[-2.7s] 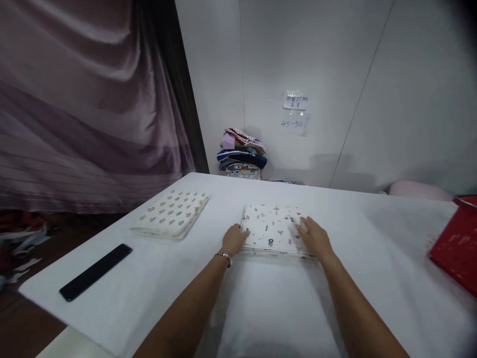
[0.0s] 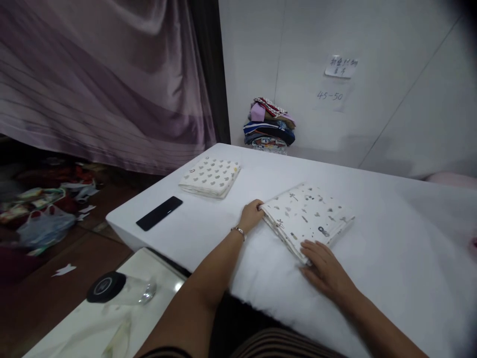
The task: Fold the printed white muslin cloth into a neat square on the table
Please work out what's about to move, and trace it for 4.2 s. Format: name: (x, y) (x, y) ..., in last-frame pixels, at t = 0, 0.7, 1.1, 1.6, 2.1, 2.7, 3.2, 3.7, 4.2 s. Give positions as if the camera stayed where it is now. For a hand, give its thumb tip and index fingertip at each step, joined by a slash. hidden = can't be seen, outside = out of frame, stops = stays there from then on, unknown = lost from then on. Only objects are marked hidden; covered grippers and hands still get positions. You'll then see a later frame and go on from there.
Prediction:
left hand: (262, 211)/(265, 207) (263, 215)/(263, 216) (266, 216)/(269, 215) (268, 217)/(271, 219) (274, 222)/(276, 226) (266, 219)/(271, 219) (267, 214)/(266, 218) (265, 216)/(267, 218) (265, 212)/(266, 214)
right hand: (305, 268)/(298, 252) (284, 235)/(282, 222) (281, 223)/(280, 216) (282, 221)/(279, 218) (280, 224)/(278, 218) (283, 224)/(278, 211) (286, 222)/(279, 210) (282, 221)/(278, 212) (281, 219)/(277, 220)

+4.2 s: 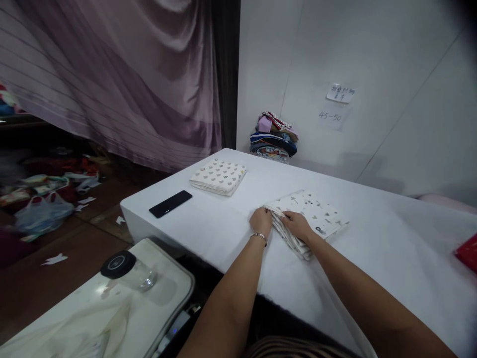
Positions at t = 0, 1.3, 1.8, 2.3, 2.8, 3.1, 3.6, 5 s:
left hand: (267, 210)/(267, 213) (264, 211)/(262, 210) (264, 211)/(265, 209) (262, 210)/(266, 208) (261, 209)/(265, 207) (261, 210)/(265, 206) (258, 211)/(259, 204) (262, 210)/(265, 203)
right hand: (282, 217)/(278, 218) (284, 222)/(279, 218) (288, 233)/(276, 216) (299, 246)/(282, 228) (303, 249)/(288, 231) (309, 253)/(295, 238) (308, 255)/(296, 245) (308, 254)/(297, 246)

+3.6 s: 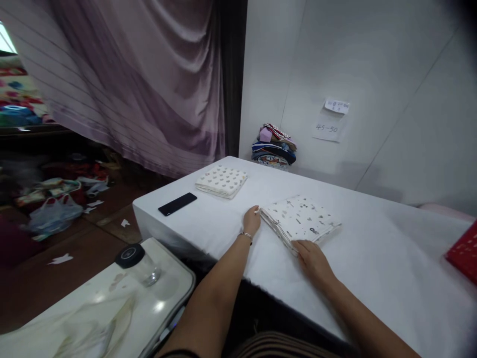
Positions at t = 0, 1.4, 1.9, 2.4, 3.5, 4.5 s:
left hand: (257, 214)/(259, 207) (261, 212)/(264, 206) (265, 220)/(267, 220) (269, 224)/(273, 223) (295, 247)/(299, 241) (298, 249)/(305, 247)
right hand: (302, 253)/(291, 244) (302, 252)/(292, 245) (303, 251)/(295, 243) (304, 250)/(295, 241) (310, 252)/(301, 243) (335, 217)/(333, 220)

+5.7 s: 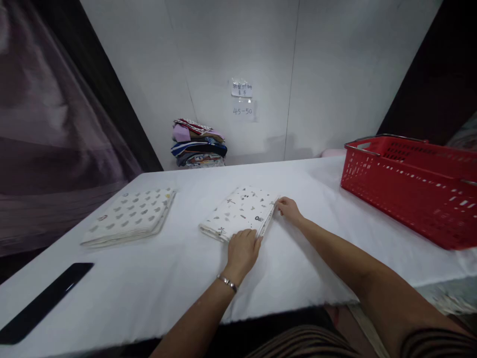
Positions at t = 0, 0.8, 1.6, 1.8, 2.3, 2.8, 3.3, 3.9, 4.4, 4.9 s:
left hand: (260, 238)/(257, 241) (266, 217)/(262, 219) (264, 216)/(263, 219) (262, 215)/(262, 218) (268, 219)/(263, 217) (263, 216)/(264, 216) (263, 217)/(264, 216) (261, 216)/(260, 217) (260, 213)/(258, 215) (267, 219)/(264, 220)
right hand: (276, 203)/(278, 206) (271, 212)/(273, 216) (269, 212)/(272, 216) (269, 213)/(272, 217) (269, 212)/(273, 217) (269, 213)/(273, 217) (269, 216)/(272, 218) (272, 211)/(276, 215) (270, 216)/(273, 219) (270, 212)/(273, 216)

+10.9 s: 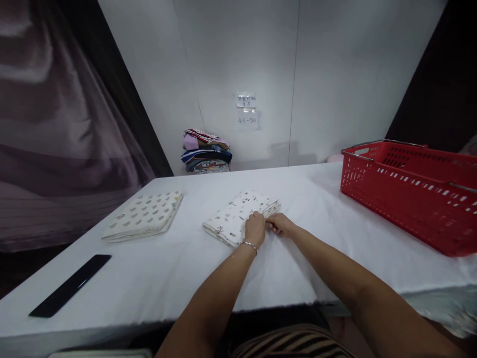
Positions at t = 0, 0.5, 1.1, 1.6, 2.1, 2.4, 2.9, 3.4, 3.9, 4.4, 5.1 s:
white printed muslin cloth: (241, 216) (234, 212) (254, 213) (255, 229) (254, 232) (254, 232) (254, 231) (250, 232) stops
left hand: (259, 222)/(260, 220) (250, 216)/(251, 212) (222, 190)/(232, 182) (241, 206)/(245, 203) (245, 206)/(248, 203) (241, 204)/(237, 206) (243, 216)/(237, 207) (219, 218)/(218, 222) (223, 221)/(220, 226) stops
right hand: (267, 220)/(269, 223) (270, 211)/(264, 198) (279, 169)/(275, 150) (269, 196)/(268, 191) (253, 214)/(249, 204) (254, 216)/(250, 207) (253, 217)/(249, 207) (242, 207)/(238, 203) (227, 210)/(226, 211) (224, 210)/(223, 209) (253, 215)/(256, 204)

